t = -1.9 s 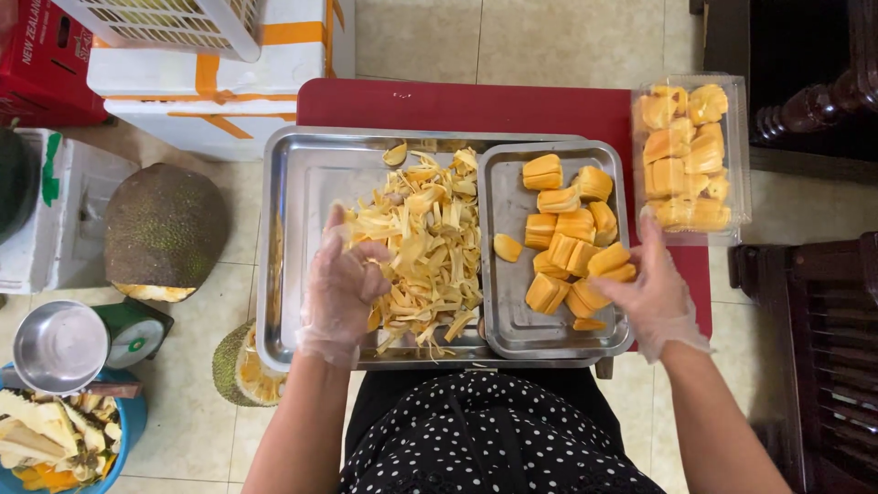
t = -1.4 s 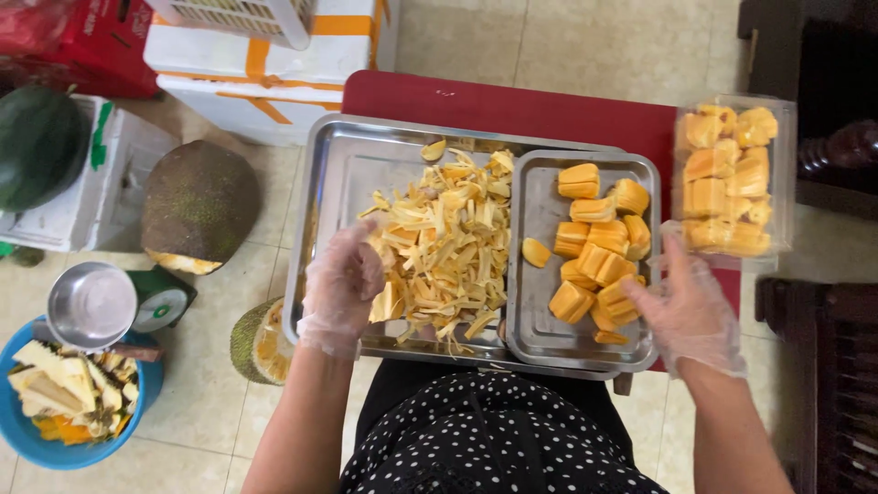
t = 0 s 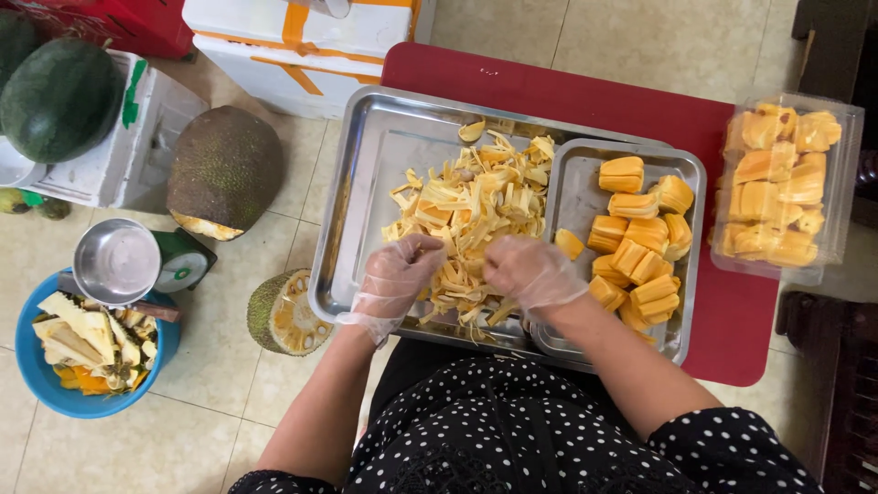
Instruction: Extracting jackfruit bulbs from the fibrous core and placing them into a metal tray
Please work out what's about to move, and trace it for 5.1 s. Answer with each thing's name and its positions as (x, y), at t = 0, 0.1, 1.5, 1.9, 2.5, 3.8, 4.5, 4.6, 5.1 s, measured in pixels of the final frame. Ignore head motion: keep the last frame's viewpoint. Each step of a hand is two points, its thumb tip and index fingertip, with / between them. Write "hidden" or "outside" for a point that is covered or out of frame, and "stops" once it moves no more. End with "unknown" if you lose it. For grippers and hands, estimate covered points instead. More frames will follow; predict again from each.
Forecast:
jackfruit bulb with pale fibres: hidden hidden hidden hidden (504, 260) (490, 273) (493, 271) (494, 269) (493, 263)
left hand: (442, 256)/(443, 247) (446, 260)/(447, 252) (430, 263)/(423, 236) (425, 267)/(422, 243) (427, 258)/(426, 237) (492, 292)/(483, 254) (483, 276)/(479, 251) (476, 275)/(478, 258) (476, 283)/(478, 256)
right hand: (480, 271)/(501, 279) (484, 261)/(507, 271) (475, 265)/(486, 273) (459, 264)/(472, 268) (522, 227)/(529, 226) (499, 290)/(509, 219) (519, 263)/(523, 208) (516, 261)/(519, 204) (495, 276)/(502, 205)

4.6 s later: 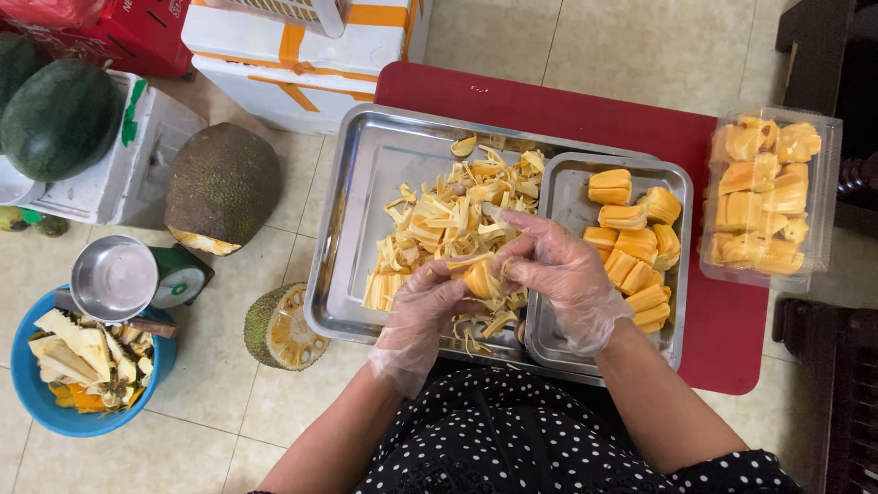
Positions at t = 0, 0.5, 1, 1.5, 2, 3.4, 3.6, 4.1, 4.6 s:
jackfruit bulb with pale fibres: (483, 279) (481, 273) (476, 279) (473, 284) (482, 277) (454, 253) (450, 254) (464, 260) (472, 268)
left hand: (466, 285)/(467, 268) (465, 292)/(468, 266) (479, 292)/(467, 274) (488, 295)/(457, 271) (488, 291)/(468, 267) (446, 260)/(441, 222) (442, 260)/(444, 215) (454, 268)/(457, 215) (462, 274)/(480, 227)
right hand: (503, 270)/(506, 215) (483, 285)/(489, 217) (497, 288)/(474, 228) (489, 293)/(481, 229) (497, 277)/(485, 219) (502, 261)/(507, 252) (523, 244)/(523, 230) (482, 270)/(485, 238) (489, 275)/(485, 255)

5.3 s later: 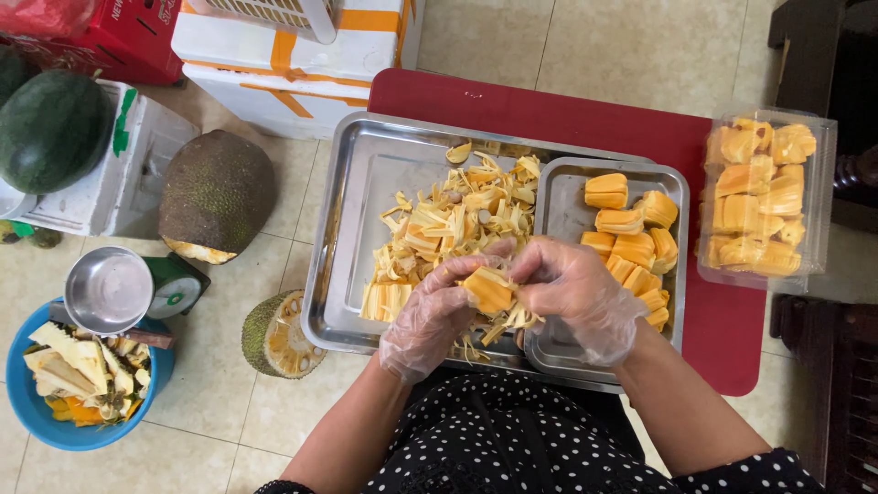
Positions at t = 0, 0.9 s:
left hand: (476, 290)/(494, 258) (501, 317)/(492, 256)
right hand: (512, 302)/(504, 279) (529, 277)/(513, 272)

